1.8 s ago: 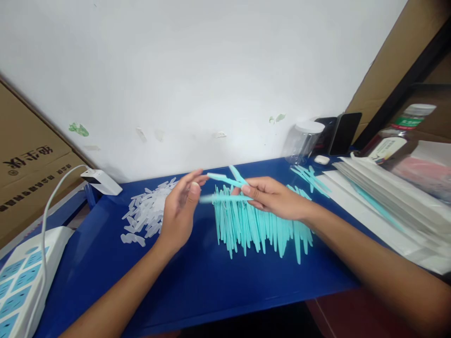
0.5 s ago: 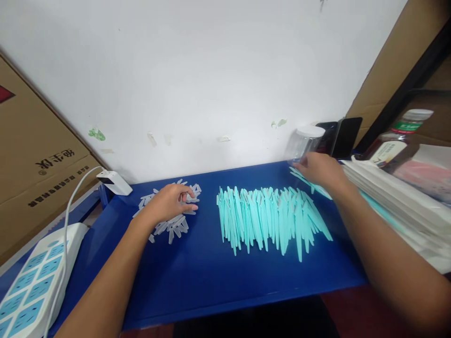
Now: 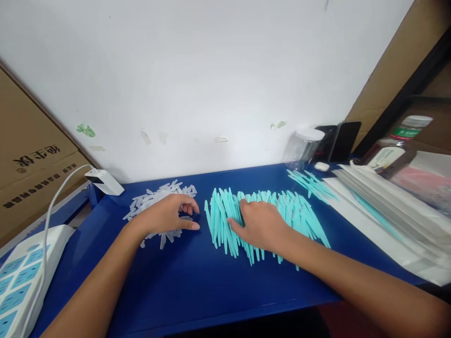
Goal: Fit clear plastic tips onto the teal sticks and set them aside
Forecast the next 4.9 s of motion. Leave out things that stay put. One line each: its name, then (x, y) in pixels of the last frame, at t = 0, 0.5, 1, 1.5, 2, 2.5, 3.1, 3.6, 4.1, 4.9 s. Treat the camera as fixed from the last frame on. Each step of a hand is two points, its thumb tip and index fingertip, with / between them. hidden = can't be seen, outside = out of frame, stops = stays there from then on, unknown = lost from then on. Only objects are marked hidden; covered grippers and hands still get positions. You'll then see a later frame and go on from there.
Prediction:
bunch of teal sticks: (238, 208) (245, 188) (255, 182) (245, 191) (244, 191) (244, 193) (245, 198) (244, 200) (247, 195) (243, 198)
clear plastic tip: hidden hidden (183, 206) (188, 184) (197, 189) (200, 192) (206, 202) (208, 200) (207, 196) (211, 200)
left hand: (200, 228)/(198, 216) (192, 228)/(192, 219) (198, 212)/(191, 216) (195, 181)/(201, 191) (202, 189)/(205, 188) (202, 191)/(211, 192) (210, 203)/(202, 205) (208, 194)/(203, 200) (206, 190)/(202, 199) (211, 194)/(208, 200)
right hand: (230, 219)/(243, 216) (243, 197)/(254, 205) (252, 180)/(258, 194) (242, 195)/(250, 209) (244, 195)/(243, 206) (243, 196)/(242, 208) (248, 203)/(266, 216) (247, 206)/(262, 217) (248, 198)/(265, 211) (242, 206)/(255, 217)

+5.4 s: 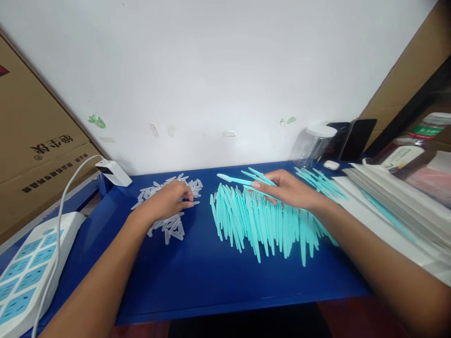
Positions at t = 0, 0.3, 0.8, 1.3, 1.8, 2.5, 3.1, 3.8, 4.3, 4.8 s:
bunch of teal sticks: (254, 183) (251, 183) (249, 192) (247, 199) (248, 199) (249, 203) (250, 201) (250, 203) (247, 210) (248, 195)
clear plastic tip: (223, 177) (221, 178) (215, 191) hidden hidden hidden hidden hidden hidden hidden
clear plastic tip: hidden hidden (206, 181) (222, 189) (223, 190) (230, 198) (225, 192) (227, 195) (235, 205) hidden
left hand: (197, 204)/(192, 203) (202, 205)/(199, 209) (208, 177)/(209, 181) (222, 191)/(221, 188) (222, 193)/(222, 189) (227, 200)/(228, 197) (223, 194)/(223, 191) (226, 197)/(226, 196) (233, 207)/(232, 207) (191, 201)/(187, 195)
right hand: (254, 186)/(272, 201) (253, 189)/(262, 203) (248, 200)/(257, 212) (246, 207)/(268, 221) (247, 208)/(268, 221) (247, 213)/(269, 224) (249, 209)/(271, 220) (249, 213)/(271, 222) (244, 220)/(268, 228) (250, 202)/(271, 215)

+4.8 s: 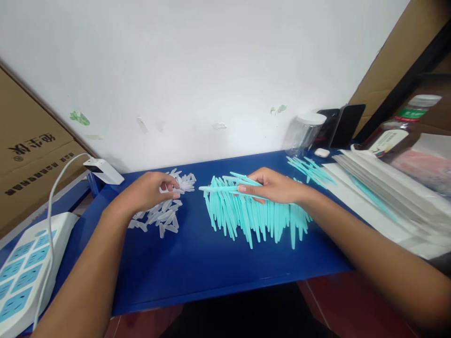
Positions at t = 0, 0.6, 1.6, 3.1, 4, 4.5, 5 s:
bunch of teal sticks: (238, 186) (239, 194) (237, 201) (241, 180) (242, 178) stops
clear plastic tip: (176, 191) (204, 183) (220, 190) hidden hidden hidden hidden
clear plastic tip: hidden hidden hidden hidden (190, 195) (204, 188) (218, 189)
clear plastic tip: hidden hidden hidden (193, 198) (194, 208) stops
left hand: (184, 195)/(180, 190) (203, 181)/(205, 184) (218, 190)/(220, 190) (197, 198)/(190, 200) (194, 197)/(189, 196) (206, 188)/(201, 190) (217, 187)/(215, 188)
right hand: (240, 192)/(262, 204) (239, 201)/(262, 209) (237, 209)/(260, 215) (240, 184)/(238, 195) (241, 180)/(241, 193) (241, 180)/(242, 193) (241, 184)/(238, 187)

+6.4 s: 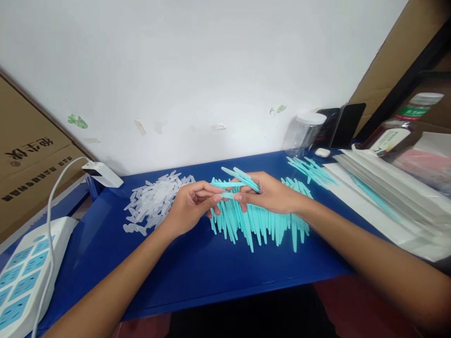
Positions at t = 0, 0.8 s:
bunch of teal sticks: (242, 185) (213, 194)
left hand: (223, 199)/(224, 195) (219, 197)/(237, 184)
right hand: (233, 201)/(225, 193) (218, 214)/(218, 220)

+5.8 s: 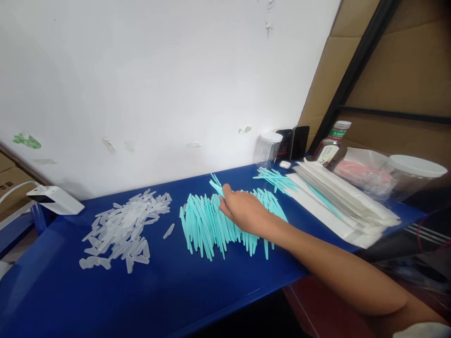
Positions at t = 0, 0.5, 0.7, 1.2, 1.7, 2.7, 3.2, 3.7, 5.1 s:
bunch of teal sticks: (220, 189) (215, 182) (210, 182) (217, 178) (219, 176) (208, 197) (208, 194) (210, 198) (213, 199)
clear plastic tip: (168, 231) (168, 231) (168, 231) hidden hidden (174, 206) (181, 206) (183, 208) (194, 209)
right hand: (221, 203)/(225, 204) (217, 195)/(223, 200) (215, 195)/(222, 198) (219, 184)/(221, 190) (221, 182)/(226, 189) (202, 198)/(216, 217) (204, 197)/(218, 209) (206, 200)/(218, 211) (212, 202)/(225, 199)

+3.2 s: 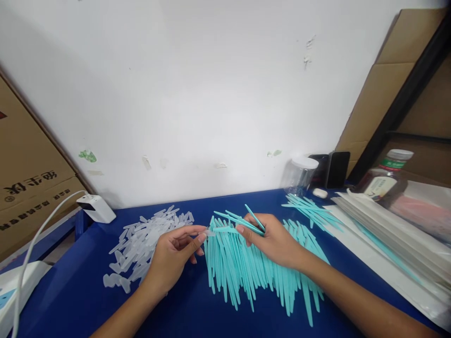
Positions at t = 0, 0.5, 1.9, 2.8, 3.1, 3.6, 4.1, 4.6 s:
bunch of teal sticks: (240, 223) (241, 228) (243, 228) (240, 237) (240, 234) (240, 234) (242, 234) (239, 242)
clear plastic tip: (210, 232) (211, 235) (224, 238) (217, 254) (218, 253) (215, 253) (216, 254) (209, 263)
clear plastic tip: hidden hidden (187, 233) (208, 236) (205, 232) (207, 235) (206, 234) (213, 244)
left hand: (207, 236)/(207, 230) (208, 238)/(208, 232) (190, 238)/(191, 233) (207, 239)/(206, 233) (204, 235)/(202, 229) (205, 234)/(205, 239) (203, 233)/(203, 238) (209, 242)/(208, 249)
right hand: (236, 227)/(249, 242) (237, 230)/(250, 244) (242, 232)/(257, 231) (239, 237)/(248, 256) (238, 240)/(249, 250) (237, 240)/(250, 253) (238, 239)/(252, 253) (231, 249)/(246, 265)

